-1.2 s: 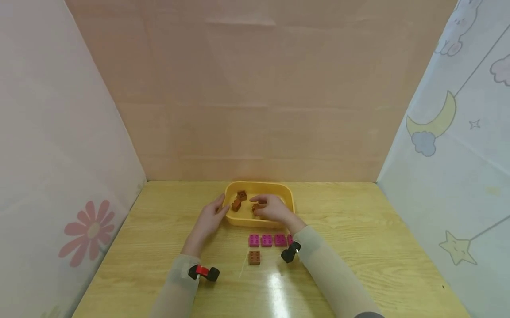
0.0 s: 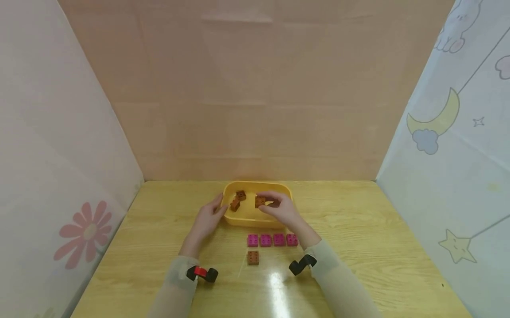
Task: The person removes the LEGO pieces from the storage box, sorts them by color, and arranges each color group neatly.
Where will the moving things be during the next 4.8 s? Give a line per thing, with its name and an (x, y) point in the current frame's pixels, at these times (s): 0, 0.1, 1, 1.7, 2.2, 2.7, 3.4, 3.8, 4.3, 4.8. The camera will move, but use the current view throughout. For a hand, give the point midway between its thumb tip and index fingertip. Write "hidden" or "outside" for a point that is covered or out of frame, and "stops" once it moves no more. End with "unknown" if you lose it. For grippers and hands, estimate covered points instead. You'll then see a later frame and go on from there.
brown LEGO brick: (260, 201) (262, 204) (278, 232) (272, 240) (271, 250) (269, 256) stops
right hand: (261, 202) (264, 205) (280, 236) (278, 244) (274, 255) (272, 261) stops

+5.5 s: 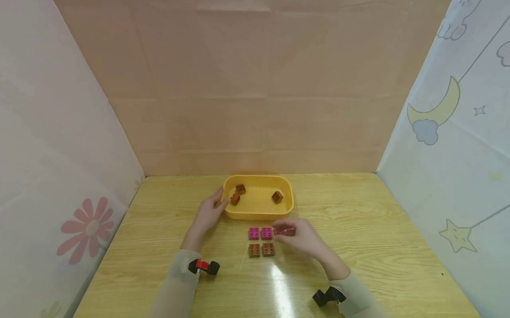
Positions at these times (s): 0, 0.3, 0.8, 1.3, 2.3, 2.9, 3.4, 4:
brown LEGO brick: (235, 200) (235, 200) (235, 200) (235, 200) (233, 199) (234, 199) (237, 190) (272, 212)
right hand: (277, 235) (274, 211) (251, 200) (237, 195) (233, 200) (234, 200) (238, 192) (274, 213)

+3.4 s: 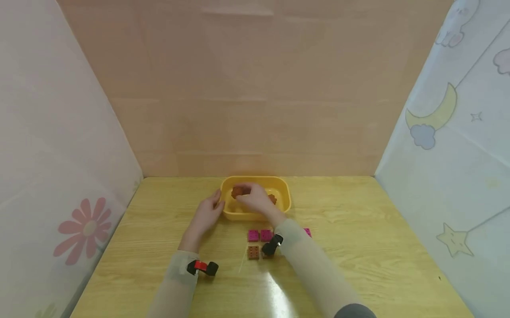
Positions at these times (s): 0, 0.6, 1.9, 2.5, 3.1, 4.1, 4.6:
brown LEGO brick: (237, 192) (271, 214) (283, 247) (281, 251) stops
right hand: (237, 194) (273, 215) (286, 253) (284, 256) (282, 256) (284, 253) (287, 233)

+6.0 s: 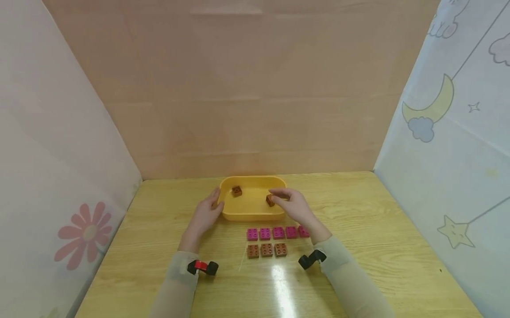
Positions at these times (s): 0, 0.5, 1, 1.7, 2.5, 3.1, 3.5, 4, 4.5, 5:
brown LEGO brick: (270, 201) (270, 201) (271, 200) (267, 201) (264, 201) (258, 201) (257, 202) (256, 200) (256, 197) (254, 195)
right hand: (274, 196) (274, 192) (272, 191) (270, 193) (266, 195) (259, 203) (261, 211) (257, 205) (256, 202) (256, 199)

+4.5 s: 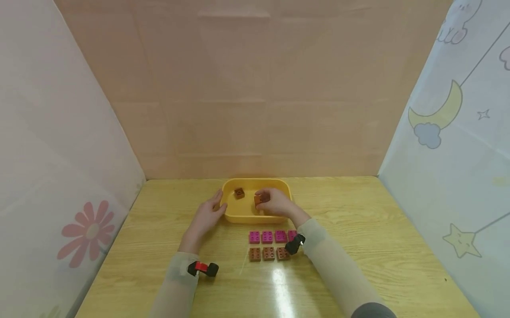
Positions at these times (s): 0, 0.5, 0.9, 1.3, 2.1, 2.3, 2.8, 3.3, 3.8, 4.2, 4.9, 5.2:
brown LEGO brick: (259, 200) (258, 197) (258, 196) (266, 197) (292, 217) (298, 225) (302, 242) (301, 247) (298, 251) stops
right hand: (259, 204) (259, 201) (259, 198) (269, 200) (296, 220) (303, 229) (307, 246) (307, 251) (302, 256) stops

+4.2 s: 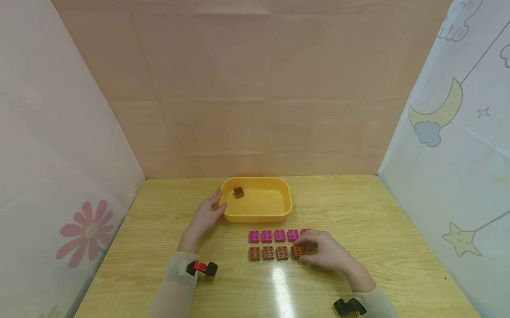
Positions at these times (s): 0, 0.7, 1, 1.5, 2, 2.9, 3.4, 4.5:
right hand: (301, 256) (301, 257) (300, 257) (300, 257) (300, 256) (300, 234) (277, 206) (247, 188)

